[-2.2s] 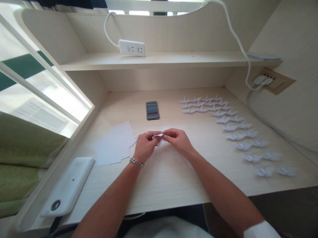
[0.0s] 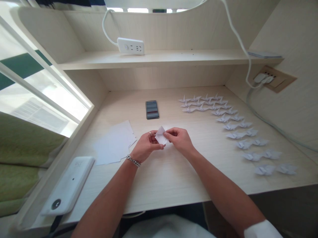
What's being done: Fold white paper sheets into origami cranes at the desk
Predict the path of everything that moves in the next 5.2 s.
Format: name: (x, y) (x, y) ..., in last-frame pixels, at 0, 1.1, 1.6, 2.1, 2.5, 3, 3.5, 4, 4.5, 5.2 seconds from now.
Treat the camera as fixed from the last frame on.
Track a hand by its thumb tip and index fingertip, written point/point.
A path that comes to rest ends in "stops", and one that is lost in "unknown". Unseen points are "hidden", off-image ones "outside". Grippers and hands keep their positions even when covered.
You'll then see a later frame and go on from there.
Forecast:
left hand: (166, 148)/(164, 135) (162, 138)/(163, 135) (161, 135)/(162, 134) (161, 135)/(164, 135) (162, 136)/(164, 136) (162, 137)/(165, 139) (164, 138)/(161, 139) (163, 140)/(162, 138) (163, 136)/(162, 135) (164, 136)/(162, 134)

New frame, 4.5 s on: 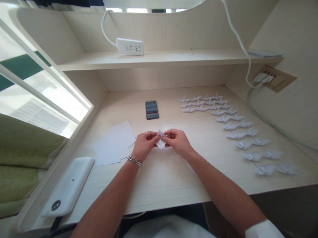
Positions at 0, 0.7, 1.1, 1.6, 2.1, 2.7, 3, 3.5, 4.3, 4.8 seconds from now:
partly folded white paper: (160, 139) (162, 137) (162, 138) (162, 145) (162, 146) (163, 146) (163, 146) (163, 146) (162, 139) (162, 141)
left hand: (163, 136)/(161, 136) (164, 136)/(161, 134) (163, 136)/(161, 136) (165, 141)/(163, 143) (165, 143)/(163, 144) (165, 143)/(163, 145) (165, 142)/(163, 145) (165, 142)/(163, 145) (163, 138)/(163, 136) (162, 138)/(160, 137)
right hand: (160, 137)/(161, 136) (161, 136)/(162, 135) (161, 135)/(162, 136) (164, 138)/(163, 133) (165, 135)/(165, 132) (166, 135)/(166, 132) (166, 133)/(167, 129) (165, 133)/(165, 131) (163, 137)/(163, 136) (163, 138)/(162, 137)

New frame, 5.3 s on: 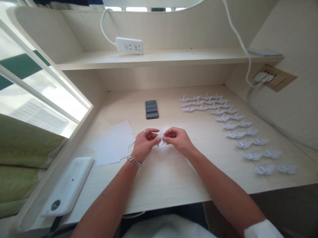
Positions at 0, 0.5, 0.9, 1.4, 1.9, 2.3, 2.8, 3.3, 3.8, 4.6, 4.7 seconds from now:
partly folded white paper: (161, 140) (162, 136) (161, 136) (162, 139) (161, 137) (161, 137) (161, 140) (162, 143) (162, 143) (159, 134) (160, 134)

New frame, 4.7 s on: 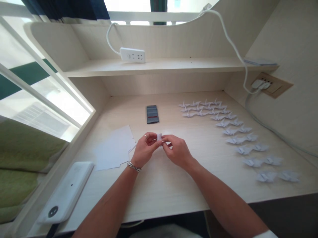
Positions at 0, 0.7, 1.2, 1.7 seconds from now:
left hand: (162, 141)/(158, 137) (156, 141)/(156, 135) (161, 144)/(160, 138) (163, 141)/(160, 144)

